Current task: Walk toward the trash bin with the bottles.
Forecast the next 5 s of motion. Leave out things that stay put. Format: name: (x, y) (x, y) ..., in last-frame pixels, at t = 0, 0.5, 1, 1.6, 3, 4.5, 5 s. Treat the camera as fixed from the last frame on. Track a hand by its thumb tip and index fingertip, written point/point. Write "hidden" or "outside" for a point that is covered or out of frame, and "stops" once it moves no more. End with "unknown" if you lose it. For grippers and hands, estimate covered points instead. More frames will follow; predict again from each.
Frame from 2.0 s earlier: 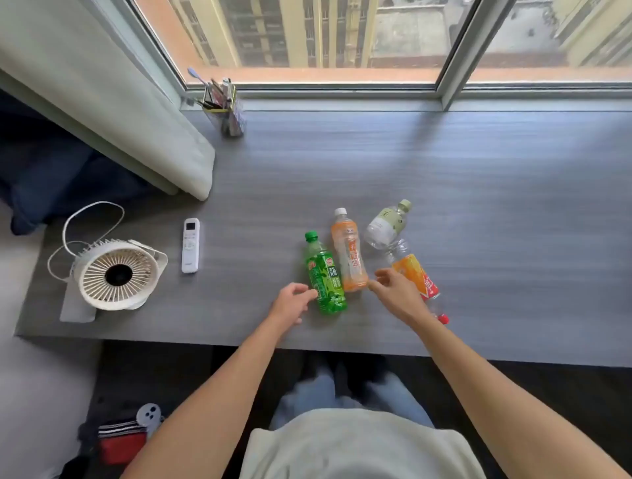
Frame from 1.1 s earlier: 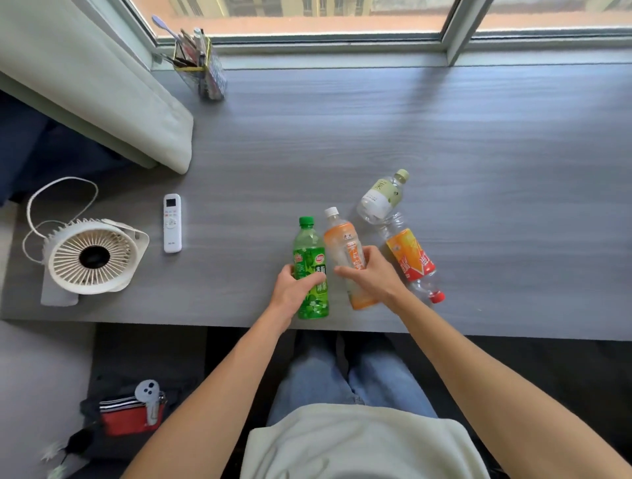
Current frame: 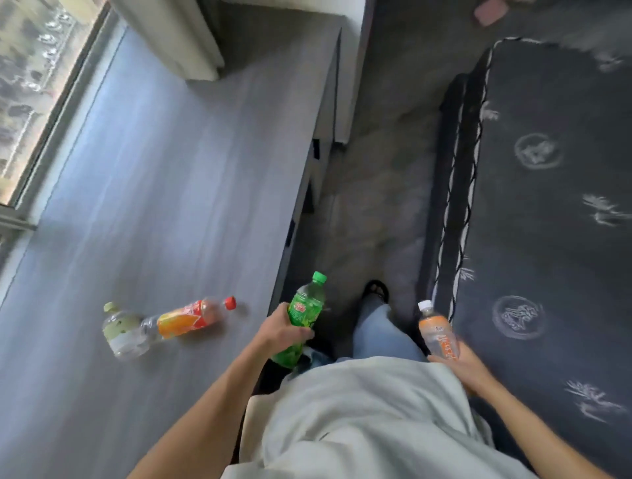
green plastic bottle: (300, 320) (343, 244) (358, 145) (433, 23) outside outside outside
orange-label bottle with white cap: (441, 346) (498, 256) (503, 153) (548, 75) outside outside outside
left hand: (313, 336)/(298, 317) (348, 262)/(336, 253) (364, 165)/(350, 165) (435, 48)/(422, 48) outside outside outside
right hand: (432, 367)/(440, 355) (478, 263)/(486, 262) (482, 166)/(490, 169) (532, 97)/(535, 99) outside outside outside

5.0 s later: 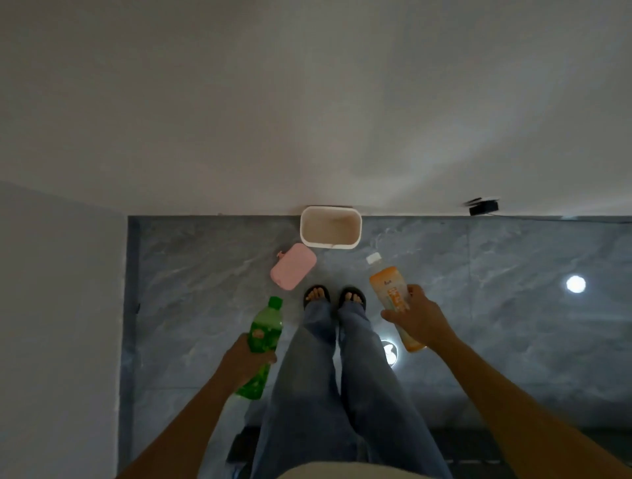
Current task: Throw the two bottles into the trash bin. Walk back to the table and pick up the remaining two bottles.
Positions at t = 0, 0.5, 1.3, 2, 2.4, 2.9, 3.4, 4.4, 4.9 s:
green plastic bottle: (262, 349) (306, 254) (312, 241) (330, 225) (329, 234) (331, 237) (325, 238) (325, 238) hidden
orange-label bottle with white cap: (396, 302) (342, 235) hidden hidden hidden (333, 230) (333, 230) (333, 230) hidden
left hand: (277, 362)/(265, 355) (317, 259)/(308, 252) (321, 248)/(312, 244) (329, 236)/(329, 215) (332, 240)/(330, 231) (327, 240)/(327, 243) (306, 300)/(305, 311) unknown
right hand: (379, 312)/(401, 292) (341, 247)/(346, 230) (328, 231)/(326, 226) (346, 252)/(337, 243) (344, 254)/(338, 245) (345, 255)/(338, 243) (368, 300)/(369, 307) (269, 391)/(278, 392) (241, 407)/(241, 418)

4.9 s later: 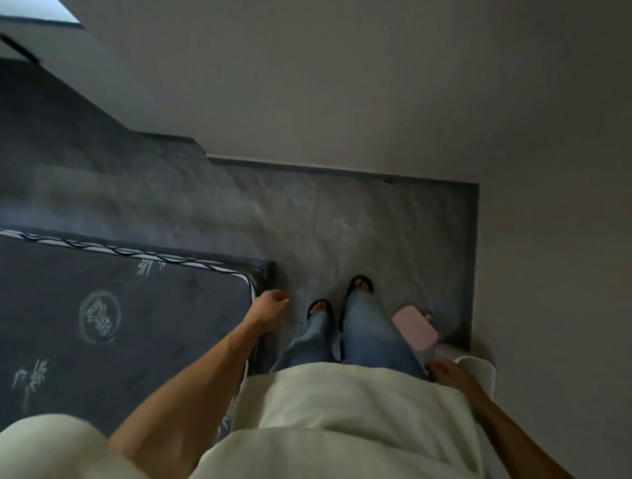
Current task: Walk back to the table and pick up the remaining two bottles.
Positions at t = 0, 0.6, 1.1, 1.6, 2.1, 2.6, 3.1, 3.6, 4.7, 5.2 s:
left hand: (286, 304)/(289, 308) (261, 273)/(270, 273) (231, 281)/(237, 281) (96, 160)/(101, 158) (75, 192)/(86, 193) outside outside outside outside outside
right hand: (429, 375)/(426, 379) (382, 191)/(383, 200) (244, 125)/(248, 134) (224, 91)/(226, 97) (50, 74)/(57, 83) outside outside outside outside outside

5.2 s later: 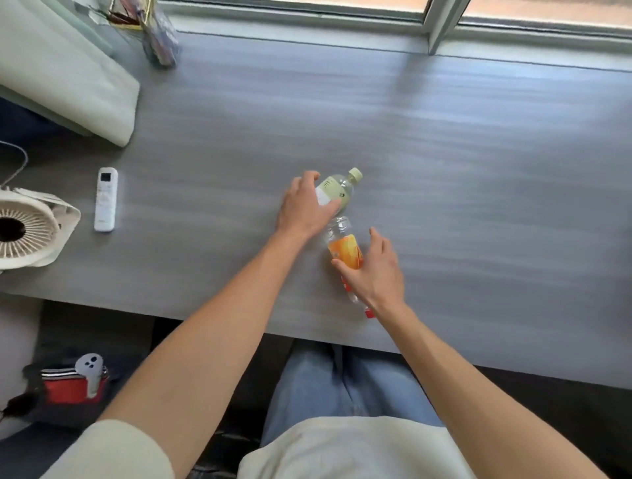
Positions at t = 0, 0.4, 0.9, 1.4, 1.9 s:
small bottle with pale green label and cap: (331, 193) (330, 193) (296, 286) (323, 348) (480, 419)
yellow-red label bottle with red cap: (349, 263) (351, 261) (419, 304) (419, 450) outside
left hand: (337, 203)/(316, 180) (346, 207)/(322, 184) (317, 300)/(296, 275) (326, 379)/(326, 354) (491, 463)/(488, 420)
right hand: (336, 260)/(374, 230) (343, 270)/(362, 244) (406, 310)/(427, 294) (408, 460)/(428, 461) outside

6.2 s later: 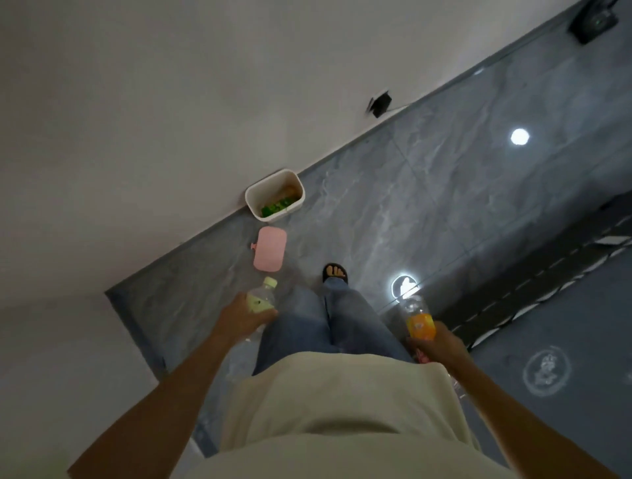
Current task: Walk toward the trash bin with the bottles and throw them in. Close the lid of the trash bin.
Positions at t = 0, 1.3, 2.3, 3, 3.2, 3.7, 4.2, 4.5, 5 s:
small bottle with pale green label and cap: (259, 304) (264, 219) (274, 216) (281, 202) (284, 203) stops
yellow-red label bottle with red cap: (421, 327) (295, 183) (275, 197) stops
left hand: (276, 311)/(254, 299) (274, 212)/(260, 212) (282, 214)/(267, 206) (285, 206)/(277, 192) (285, 205)/(278, 192) (254, 246)/(254, 242) (257, 256)/(253, 251) (254, 263)/(254, 256) (251, 242)/(250, 232)
right hand: (404, 342)/(418, 338) (290, 191)/(289, 174) (278, 203)/(273, 192) (299, 210)/(291, 207) (296, 209)/(290, 206) (282, 236)/(274, 236) (266, 239)/(259, 238) (266, 239)/(260, 241) (261, 229)/(261, 224)

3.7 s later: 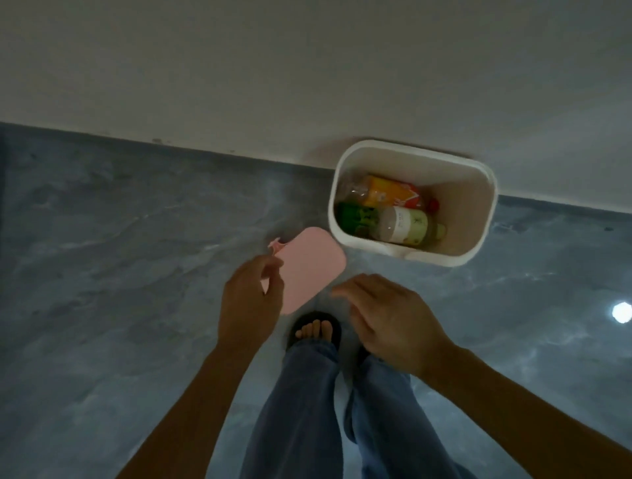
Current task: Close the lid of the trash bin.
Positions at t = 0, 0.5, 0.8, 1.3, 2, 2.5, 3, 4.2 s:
pink trash bin lid: (304, 269) (296, 272) (293, 287) (327, 317) (500, 215) (432, 196) (421, 199) (419, 198)
left hand: (273, 271)/(281, 261) (267, 266)/(268, 251) (252, 279)/(263, 265) (271, 288)/(292, 260) (388, 207)/(398, 163) (368, 212)/(348, 183) (358, 217)/(343, 186) (406, 229)/(406, 184)
right hand: (355, 311)/(335, 292) (306, 251)/(296, 238) (307, 256)/(294, 249) (331, 287)/(338, 265) (533, 247)/(539, 232) (440, 271)/(453, 246) (413, 263)/(402, 254) (407, 251)/(385, 256)

